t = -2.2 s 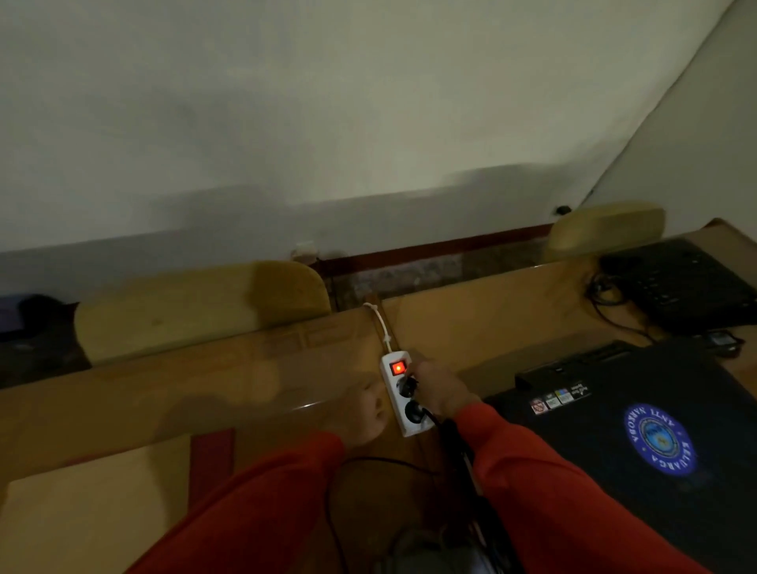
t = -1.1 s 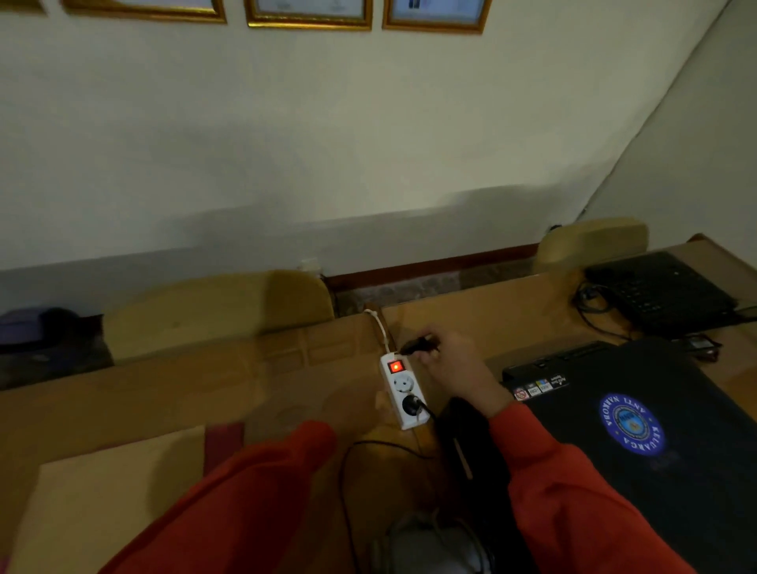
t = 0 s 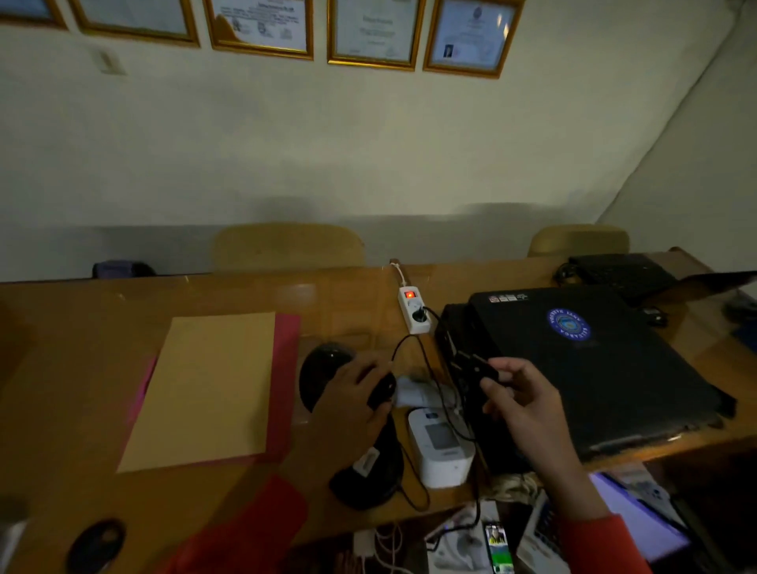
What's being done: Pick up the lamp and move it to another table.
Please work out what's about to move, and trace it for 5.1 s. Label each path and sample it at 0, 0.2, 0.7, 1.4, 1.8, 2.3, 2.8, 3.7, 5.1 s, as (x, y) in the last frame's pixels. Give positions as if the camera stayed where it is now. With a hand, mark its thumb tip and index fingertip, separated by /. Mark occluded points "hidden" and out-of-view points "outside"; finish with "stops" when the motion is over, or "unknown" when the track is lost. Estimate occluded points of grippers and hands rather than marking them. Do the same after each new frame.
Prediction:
black gooseneck desk lamp: (358, 417) (361, 424) (357, 407) (345, 404) (339, 400) (284, 406) outside hidden hidden
black two-pin lamp plug with cord: (479, 370) (488, 422) (490, 443) (492, 430) (488, 418) (412, 364) outside hidden hidden
left hand: (389, 396)/(388, 362) (386, 431)/(379, 378) (401, 425)/(351, 398) (377, 394)/(345, 362) (377, 374)/(337, 362) (306, 399)/(260, 380) unknown
right hand: (482, 385)/(485, 368) (490, 436)/(493, 422) (498, 461)/(497, 445) (499, 446)/(498, 429) (492, 433)/(497, 416) (418, 387)/(419, 363) outside unknown

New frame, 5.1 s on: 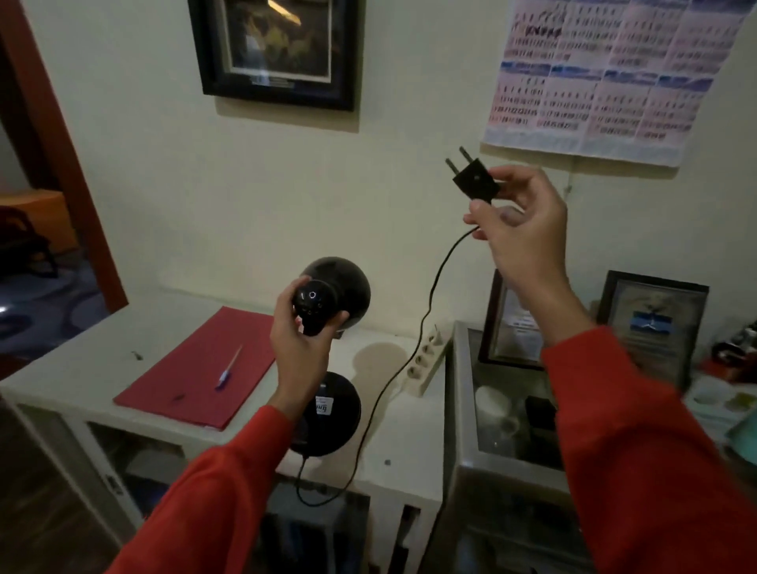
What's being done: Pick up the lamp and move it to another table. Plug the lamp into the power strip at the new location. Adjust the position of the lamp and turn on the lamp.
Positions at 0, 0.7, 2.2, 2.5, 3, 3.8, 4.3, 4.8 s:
black gooseneck desk lamp: (323, 349) (339, 345) (328, 349) (328, 349) (328, 349) (331, 349) (335, 345) (356, 332)
black two-pin lamp plug with cord: (475, 181) (442, 265) (423, 356) stops
left hand: (341, 316)/(310, 279) (360, 308)/(340, 280) (421, 384)/(408, 365) (419, 384)/(407, 366) (422, 384)/(407, 368) (344, 420)/(354, 420) (332, 407)/(318, 373) (359, 396)/(334, 370)
right hand: (476, 201)/(489, 172) (443, 268)/(440, 254) (423, 348)/(430, 344) (425, 347)/(428, 345) (423, 350)/(426, 346) (350, 411)/(354, 380) (344, 410)/(356, 366) (365, 385)/(365, 365)

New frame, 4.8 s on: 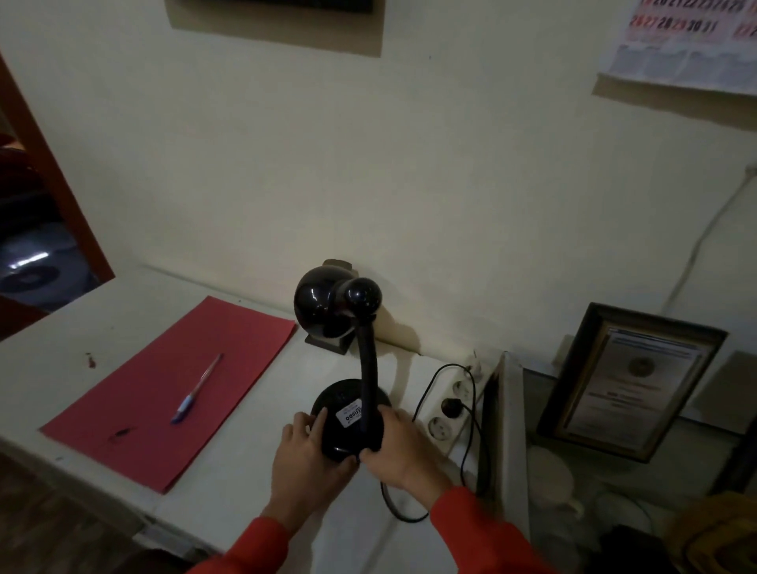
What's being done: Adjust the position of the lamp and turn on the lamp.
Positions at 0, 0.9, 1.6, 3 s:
black gooseneck desk lamp: (363, 357) (366, 326) (378, 316) (377, 312)
left hand: (356, 460)/(327, 412) (367, 414)/(359, 399) (369, 396)/(375, 373) (342, 444)/(347, 412)
right hand: (365, 445)/(370, 410) (385, 377)/(388, 363) (399, 367)/(404, 354) (369, 392)/(364, 357)

